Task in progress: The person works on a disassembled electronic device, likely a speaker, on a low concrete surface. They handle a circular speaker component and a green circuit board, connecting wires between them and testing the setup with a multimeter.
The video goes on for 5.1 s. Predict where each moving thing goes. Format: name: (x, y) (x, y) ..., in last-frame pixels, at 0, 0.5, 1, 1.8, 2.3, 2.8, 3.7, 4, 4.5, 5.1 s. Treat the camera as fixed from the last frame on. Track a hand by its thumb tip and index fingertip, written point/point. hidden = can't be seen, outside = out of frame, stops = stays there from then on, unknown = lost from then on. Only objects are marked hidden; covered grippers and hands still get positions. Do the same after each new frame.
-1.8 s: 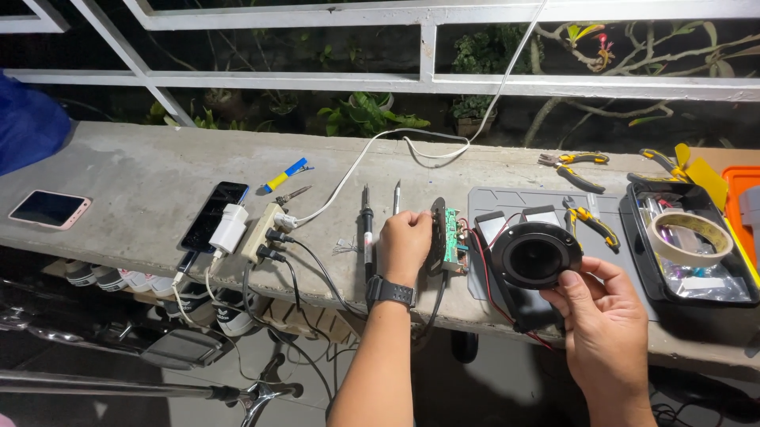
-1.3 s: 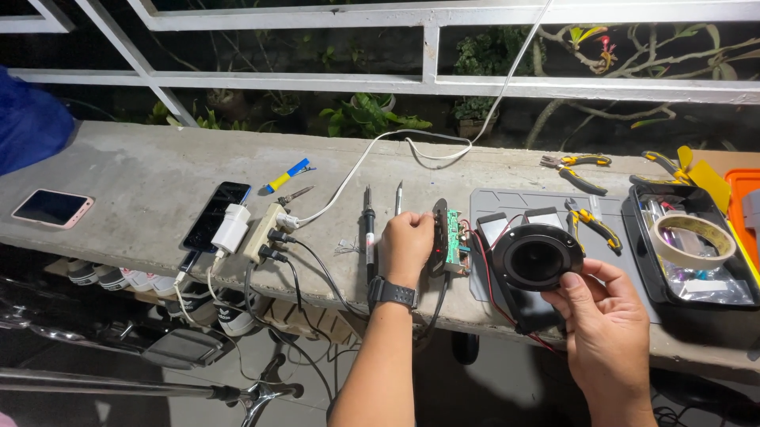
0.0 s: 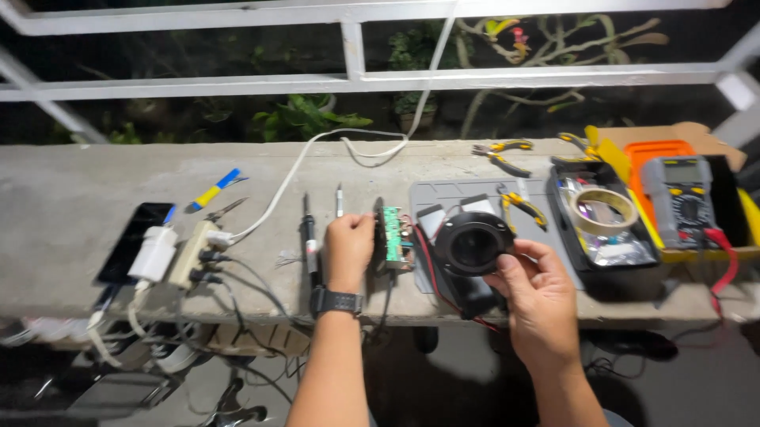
left hand: (370, 216)/(370, 235) (363, 221)/(363, 225) (366, 220)/(367, 226) (482, 202)/(502, 240) (527, 21)/(528, 52) unknown
right hand: (506, 258)/(514, 245) (510, 256)/(518, 243) (515, 254)/(522, 242) (523, 253)/(529, 242) (522, 252)/(529, 241) (520, 256)/(525, 244) stops

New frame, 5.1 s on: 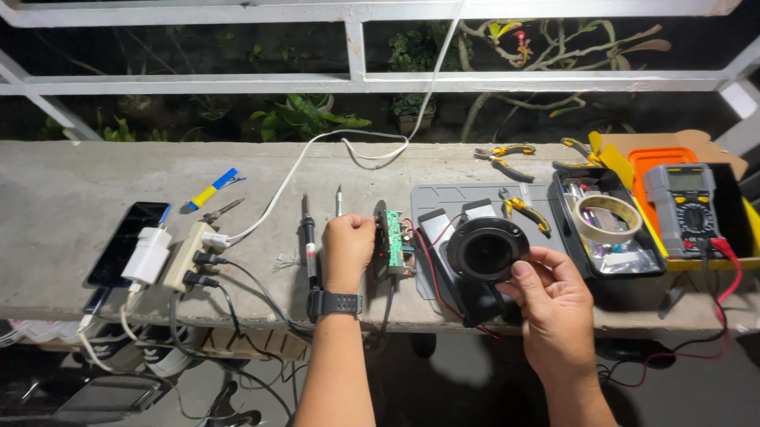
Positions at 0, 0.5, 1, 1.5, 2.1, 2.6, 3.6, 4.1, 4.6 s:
left hand: (368, 224)/(376, 227) (368, 224)/(373, 226) (370, 220)/(371, 244) (371, 220)/(376, 236) (370, 218)/(368, 243) (370, 217)/(371, 237) (370, 219)/(375, 232) (371, 217)/(361, 245) (370, 217)/(365, 243)

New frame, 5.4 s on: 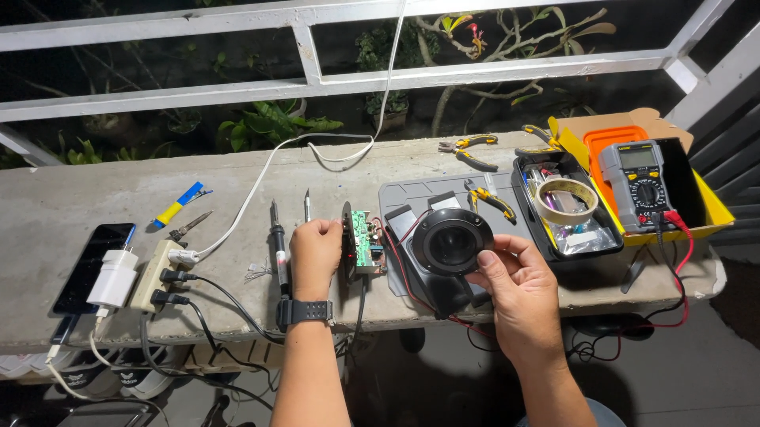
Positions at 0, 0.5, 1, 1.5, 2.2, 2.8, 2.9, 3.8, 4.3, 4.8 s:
left hand: (337, 221)/(340, 243) (337, 221)/(340, 243) (338, 221)/(341, 239) (338, 220)/(342, 241) (338, 222)/(343, 245) (337, 222)/(344, 238) (338, 222)/(344, 238) (327, 227)/(324, 233) (427, 229)/(420, 216) (435, 239)/(433, 220)

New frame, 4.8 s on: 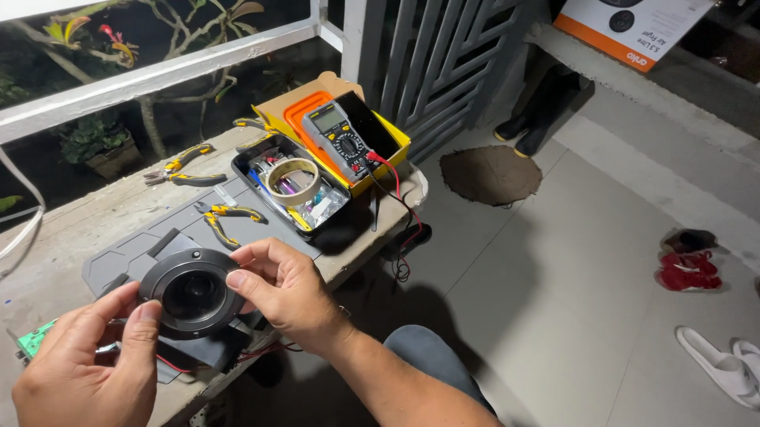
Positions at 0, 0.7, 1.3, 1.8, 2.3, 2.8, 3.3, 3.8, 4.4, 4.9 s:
round black tweeter speaker: (192, 293) (189, 296) (198, 286) (203, 282) (222, 281) (233, 280) (238, 280) (248, 277) (184, 308) (184, 295)
left hand: (149, 304)/(135, 284) (140, 311)/(130, 286) (175, 333)/(141, 276) (211, 347)/(148, 267) (233, 330)/(172, 264) (237, 334)/(190, 265) (247, 331)/(186, 271) (253, 329)/(204, 266) (219, 356)/(138, 273) (234, 331)/(140, 260)
right hand: (230, 277)/(230, 265) (232, 274)/(227, 265) (244, 263)/(236, 257) (250, 260)/(242, 254) (266, 245)/(257, 254) (273, 237)/(272, 250) (271, 235)/(272, 252) (280, 238)/(286, 257) (227, 274)/(231, 291) (273, 236)/(262, 252)

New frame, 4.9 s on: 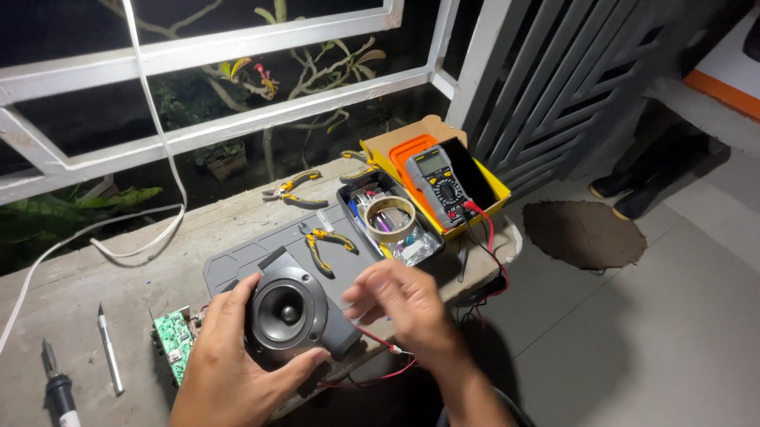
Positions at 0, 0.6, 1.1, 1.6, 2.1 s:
round black tweeter speaker: (286, 313) (299, 304) (332, 321) (329, 356) (242, 229)
left hand: (321, 358)/(258, 274) (329, 341)/(266, 275) (354, 354)/(311, 284) (345, 367)/(317, 303) (124, 314)/(142, 312)
right hand: (375, 275)/(361, 287) (506, 222)/(501, 231) (490, 267)/(483, 278) (363, 343)/(352, 332) (279, 226)/(277, 223)

